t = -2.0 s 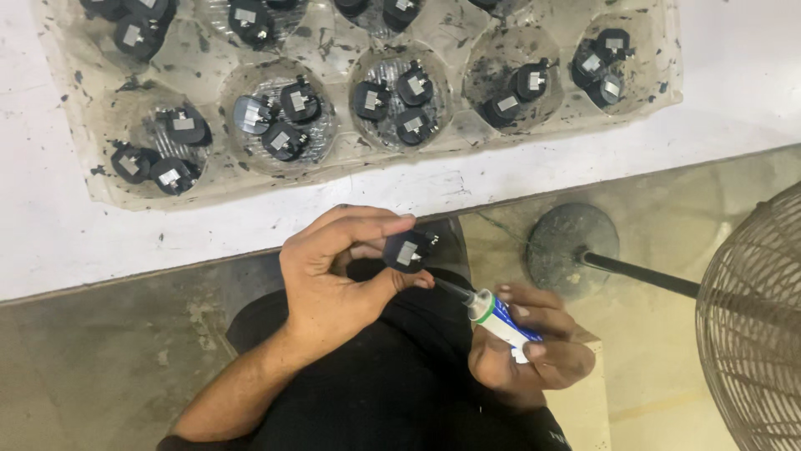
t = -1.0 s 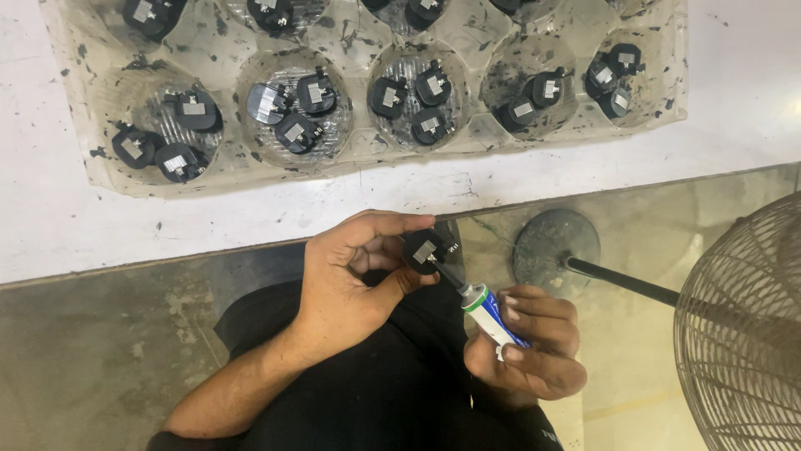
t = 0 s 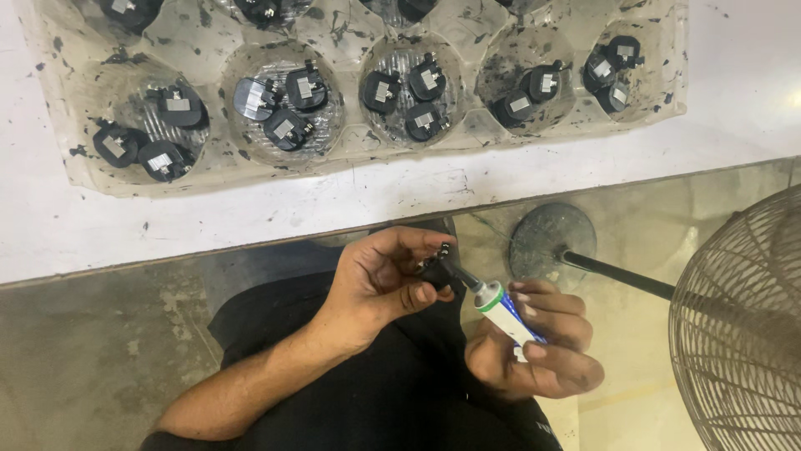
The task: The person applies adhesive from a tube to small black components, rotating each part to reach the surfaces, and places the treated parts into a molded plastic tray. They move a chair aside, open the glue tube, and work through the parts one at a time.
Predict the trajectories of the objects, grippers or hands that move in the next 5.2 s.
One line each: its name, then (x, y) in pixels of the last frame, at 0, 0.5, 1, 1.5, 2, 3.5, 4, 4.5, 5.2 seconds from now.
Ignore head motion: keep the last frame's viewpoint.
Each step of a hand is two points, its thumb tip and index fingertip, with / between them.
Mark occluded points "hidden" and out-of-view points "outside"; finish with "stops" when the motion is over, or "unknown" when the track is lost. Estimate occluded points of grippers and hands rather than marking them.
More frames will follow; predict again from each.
white and blue glue tube: (506, 316) (499, 311) (497, 311) (578, 338) (561, 325) (551, 314) (513, 318) (497, 326) (487, 322)
small black component: (434, 269) (431, 266) (424, 268) (470, 108) hidden hidden (507, 56) stops
small black component: (514, 108) (514, 108) (514, 108) (514, 108) (514, 108) hidden (410, 248) (415, 255) (417, 256)
left hand: (435, 290)/(444, 242) (423, 286)/(434, 245) (406, 277)/(432, 249) (465, 140)/(475, 81) (486, 49)/(493, 44) (528, 116)/(534, 65) (419, 263)/(397, 214) (408, 274)/(412, 229) (415, 281)/(418, 230)
right hand: (507, 309)/(548, 340) (500, 309)/(539, 336) (496, 306)/(535, 330) (576, 337)/(612, 359) (563, 327)/(601, 344) (554, 328)/(592, 337) (515, 322)/(552, 325) (491, 317)/(536, 344) (485, 317)/(523, 343)

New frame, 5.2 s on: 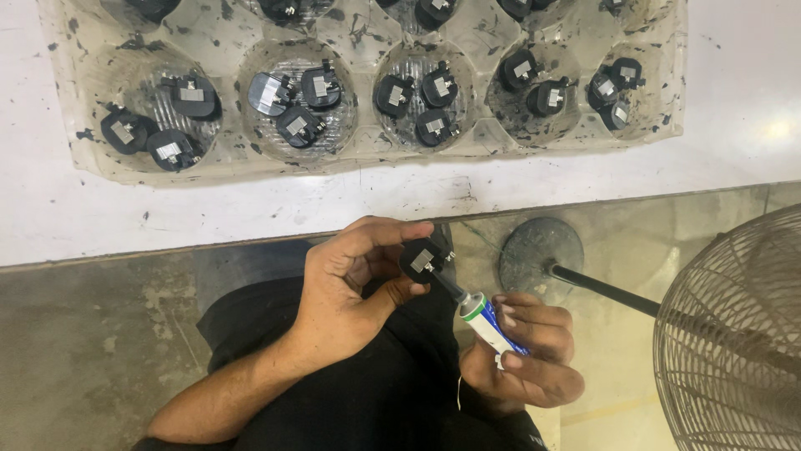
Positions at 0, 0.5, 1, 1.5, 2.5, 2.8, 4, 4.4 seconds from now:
white and blue glue tube: (489, 327) (490, 327) (513, 319) (468, 257) (475, 268) (535, 288) (528, 289) (535, 293)
small black component: (422, 259) (420, 256) (427, 259) (411, 230) (407, 232) (461, 155) hidden hidden
small black component: (603, 89) (603, 89) (603, 89) (603, 89) (603, 89) (603, 89) (603, 89) (575, 122)
left hand: (420, 284)/(426, 232) (418, 281)/(422, 233) (417, 281)/(429, 240) (399, 244)/(418, 210) (397, 247)/(413, 212) (450, 180)/(458, 132) (603, 95)/(590, 58) (569, 90)/(590, 62)
right hand: (487, 322)/(525, 349) (489, 322)/(525, 350) (513, 316)/(552, 339) (464, 257)/(496, 271) (474, 271)/(507, 285) (527, 286)/(564, 305) (521, 294)/(557, 309) (527, 296)/(559, 312)

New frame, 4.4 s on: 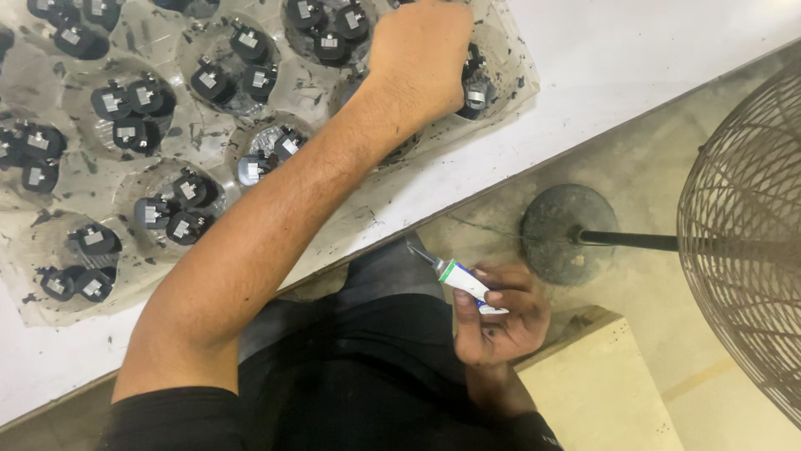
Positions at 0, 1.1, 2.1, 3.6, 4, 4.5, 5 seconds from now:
white and blue glue tube: (467, 283) (471, 305) (443, 309) (446, 298) (446, 299) (514, 292) (493, 291)
small black component: (430, 117) (379, 245) (373, 256) (377, 275) (374, 276) (383, 173) hidden
left hand: (447, 79)/(449, 47) (378, 263)/(371, 218) (369, 281)/(364, 231) (369, 296)/(381, 251) (357, 295)/(378, 255) (385, 205)/(378, 145) (446, 101)/(424, 60)
right hand: (463, 288)/(494, 294) (465, 306)/(505, 313) (439, 304)/(477, 324) (444, 295)/(487, 311) (439, 296)/(483, 312) (508, 297)/(550, 308) (486, 293)/(526, 302)

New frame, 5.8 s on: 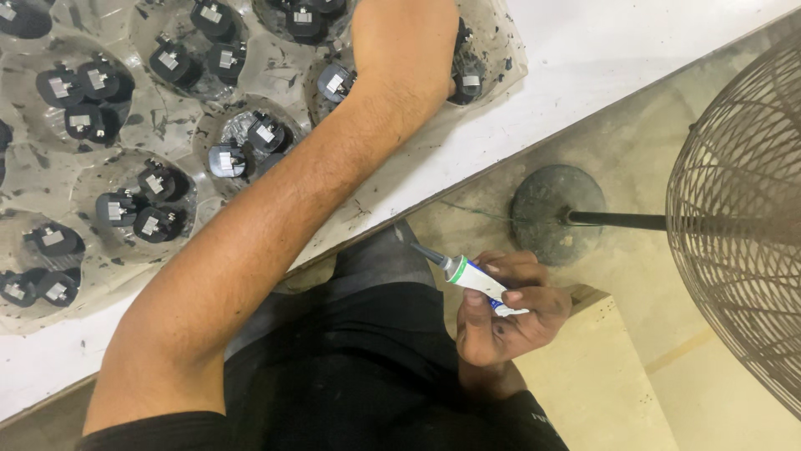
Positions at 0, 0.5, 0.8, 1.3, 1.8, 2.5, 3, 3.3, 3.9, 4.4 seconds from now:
white and blue glue tube: (479, 282) (482, 280) (535, 298) (488, 294) (421, 313) (401, 317) (396, 318) (420, 310) (405, 306) (405, 303)
small black component: (467, 83) (515, 70) (561, 58) (331, 272) (314, 282) (319, 278) (318, 274) (330, 279) (336, 285) (322, 288)
left hand: (436, 78)/(428, 38) (455, 70)/(469, 64) (517, 81)/(545, 38) (354, 285)/(318, 229) (319, 300)/(304, 257) (323, 302)/(309, 253) (329, 298)/(311, 247) (333, 303)/(328, 252) (328, 309)/(341, 262) (299, 307)/(328, 266)
right hand: (473, 287)/(515, 290) (476, 284)/(519, 288) (536, 299)/(570, 297) (481, 288)/(523, 293) (419, 307)/(460, 317) (395, 328)/(436, 328) (390, 339)/(433, 329) (415, 304)/(458, 318) (402, 304)/(444, 315) (403, 304)/(441, 309)

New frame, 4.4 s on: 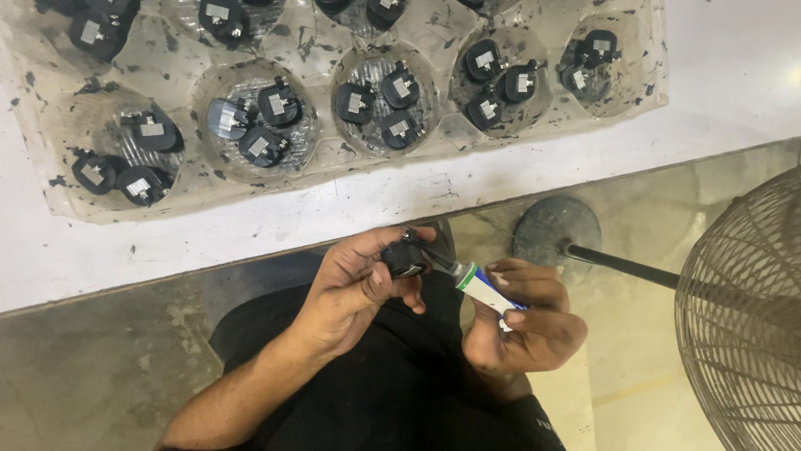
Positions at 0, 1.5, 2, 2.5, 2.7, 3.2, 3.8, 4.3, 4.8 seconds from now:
white and blue glue tube: (488, 293) (562, 303) (541, 303) (532, 301) (524, 284) (489, 310) (462, 309) stops
small black component: (404, 257) (606, 94) stops
small black component: hidden hidden hidden (572, 18) (466, 171) (387, 263) (383, 254) (384, 251) (384, 247)
left hand: (385, 269)/(413, 236) (523, 71)/(533, 53) unknown
right hand: (485, 294)/(526, 307) (561, 306)/(597, 317) (531, 301)/(574, 315) (522, 300)/(566, 310) (518, 289)/(554, 294) (494, 308)/(531, 323) (464, 301)/(495, 321) (462, 308)/(489, 327) (458, 312)/(492, 326)

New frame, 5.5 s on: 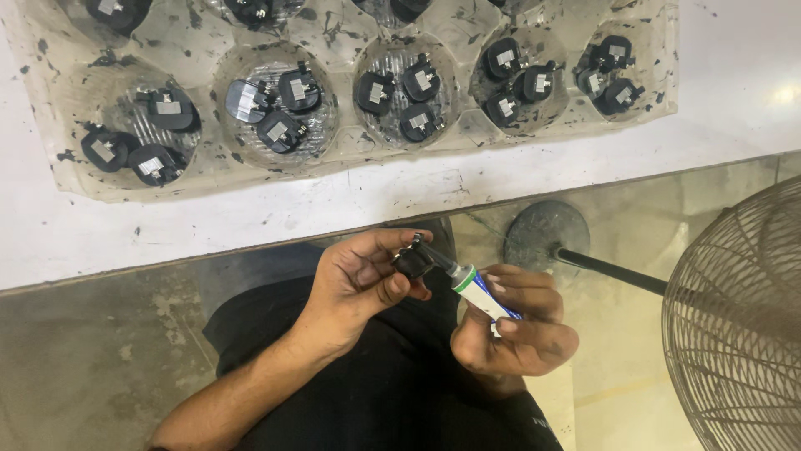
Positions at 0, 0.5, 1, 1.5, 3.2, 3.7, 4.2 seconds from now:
white and blue glue tube: (483, 296) (478, 296) (496, 218) (448, 220) (456, 203) (478, 243) (472, 295)
small black component: (413, 259) (403, 260) (465, 101) hidden outside stops
small black component: hidden hidden hidden hidden hidden (350, 216) (387, 236)
left hand: (407, 280)/(418, 240) (386, 274)/(409, 243) (442, 136)/(442, 79) (582, 4)/(583, 1) unknown
right hand: (482, 291)/(520, 314) (480, 295)/(514, 312) (485, 220)/(507, 232) (428, 226)/(461, 240) (445, 206)/(475, 222) (467, 248)/(501, 261) (471, 286)/(511, 309)

